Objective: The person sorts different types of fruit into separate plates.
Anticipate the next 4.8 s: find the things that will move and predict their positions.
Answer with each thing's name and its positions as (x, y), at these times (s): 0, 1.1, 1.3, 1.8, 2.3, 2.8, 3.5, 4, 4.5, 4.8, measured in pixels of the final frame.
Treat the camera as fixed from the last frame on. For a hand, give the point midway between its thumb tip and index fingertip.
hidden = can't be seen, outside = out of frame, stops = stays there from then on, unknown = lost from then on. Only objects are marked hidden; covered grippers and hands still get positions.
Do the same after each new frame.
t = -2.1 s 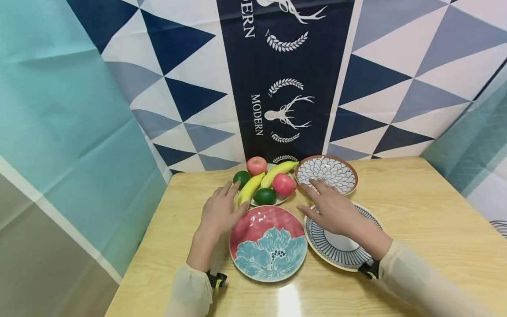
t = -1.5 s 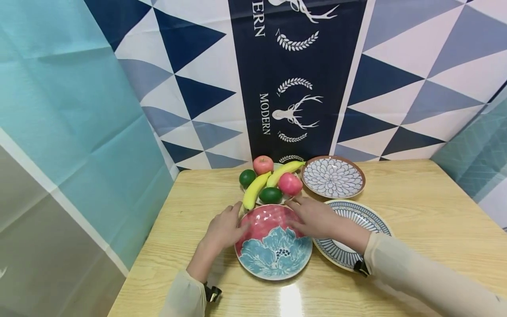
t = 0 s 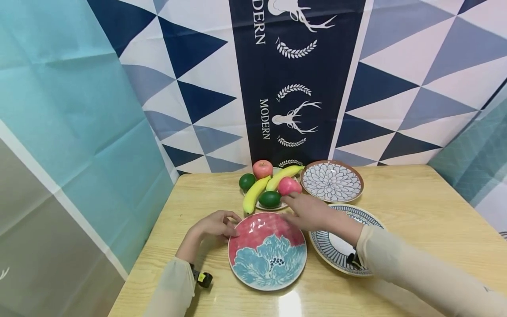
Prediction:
yellow banana: (253, 194) (253, 194) (253, 194) (255, 193) (253, 192) (255, 192) (253, 225) (253, 236) (248, 241) (248, 242)
right hand: (288, 209) (254, 205) (254, 207) (254, 209) (251, 204) (252, 204) (253, 239) (254, 255) (251, 257) (250, 257)

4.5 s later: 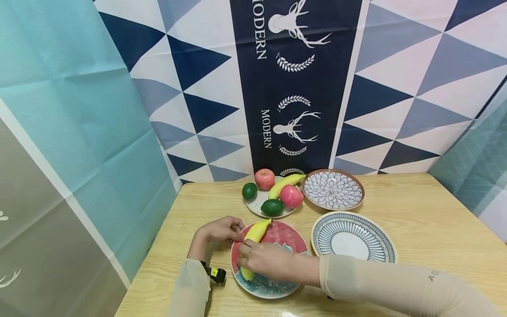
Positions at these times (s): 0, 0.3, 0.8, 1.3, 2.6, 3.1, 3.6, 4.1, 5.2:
right hand: (254, 263) (252, 263) (253, 263) (253, 263) (288, 178) (297, 175) (293, 179) stops

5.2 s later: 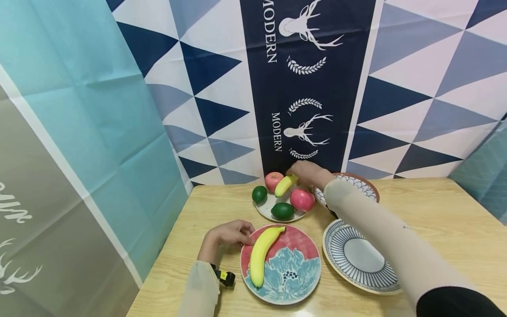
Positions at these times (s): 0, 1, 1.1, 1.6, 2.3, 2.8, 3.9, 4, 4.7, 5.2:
yellow banana: (288, 181) (269, 208) (269, 216) (271, 247) (276, 267) (274, 267) (277, 262) stops
right hand: (304, 183) (281, 203) (280, 209) (284, 235) (290, 253) (287, 255) (288, 233) (291, 227) (319, 198) (336, 188)

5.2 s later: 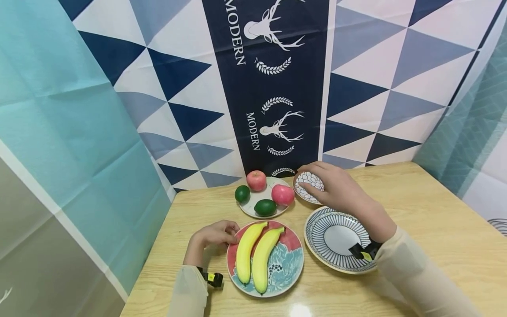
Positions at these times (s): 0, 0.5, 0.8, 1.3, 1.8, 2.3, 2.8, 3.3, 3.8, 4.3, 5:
left hand: (248, 240) (248, 240) (248, 240) (248, 240) (247, 240) (247, 240) (247, 240) (248, 239) (248, 240) (254, 212) (286, 185)
right hand: (308, 180) (318, 177) (327, 180) (347, 192) (364, 208) (365, 216) (371, 216) stops

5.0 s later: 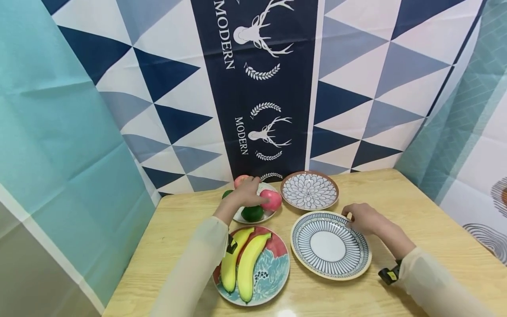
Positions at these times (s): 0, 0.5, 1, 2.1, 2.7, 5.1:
deep pink apple: (271, 200) (271, 200) (273, 201) (302, 200) (322, 221) (323, 230)
left hand: (273, 190) (285, 194) (283, 202) (314, 199) (334, 222) (321, 197)

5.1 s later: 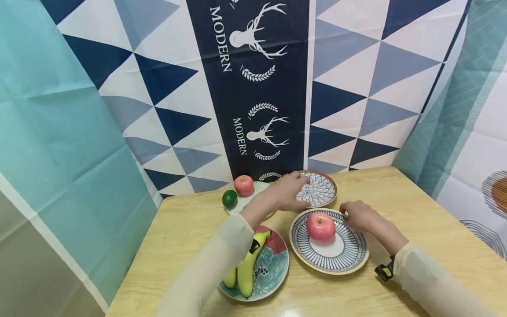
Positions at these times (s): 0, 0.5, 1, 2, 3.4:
light red apple: (244, 186) (244, 186) (244, 186) (250, 187) (275, 181)
left hand: (318, 194) (280, 179) (263, 178) (264, 186) (289, 184)

